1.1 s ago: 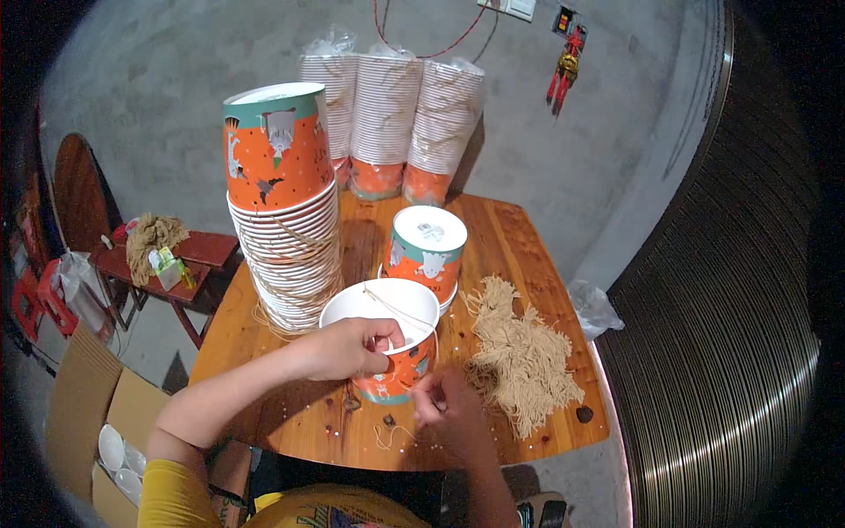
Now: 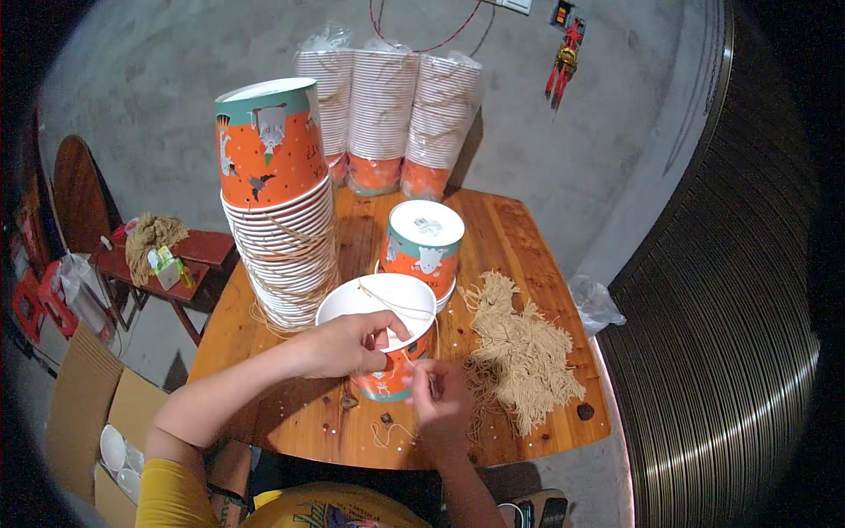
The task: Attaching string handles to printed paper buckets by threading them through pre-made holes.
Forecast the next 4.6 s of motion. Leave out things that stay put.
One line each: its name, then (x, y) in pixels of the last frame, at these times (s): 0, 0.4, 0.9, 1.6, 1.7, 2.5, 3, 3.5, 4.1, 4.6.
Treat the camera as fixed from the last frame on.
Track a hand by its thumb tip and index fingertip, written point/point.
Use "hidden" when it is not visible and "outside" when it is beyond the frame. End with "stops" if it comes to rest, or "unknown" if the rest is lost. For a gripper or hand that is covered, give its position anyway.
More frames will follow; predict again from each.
orange printed paper bucket: (379, 333) (383, 334) (386, 337) (389, 336) (390, 337) (397, 340) stops
beige string handle: (428, 314) (431, 327) (433, 330) (434, 330) (435, 334) (441, 356) (428, 345) (447, 344) (438, 361) (438, 364)
left hand: (384, 366)/(400, 343) (399, 380)/(412, 362) (421, 369)/(415, 374) (428, 352)/(423, 355) (429, 342)/(425, 346) (441, 360)/(441, 359) (449, 361)/(449, 361) (449, 370)/(448, 371) (443, 369)/(446, 362) (437, 371)/(440, 359)
right hand: (417, 372)/(420, 366) (420, 373)/(425, 372) (429, 379)/(436, 379) (439, 379)/(443, 374) (446, 378)/(450, 371) (455, 364)/(455, 355) (436, 364)/(436, 354) (465, 359)/(468, 351) (443, 381)/(449, 376) (447, 375)/(452, 369)

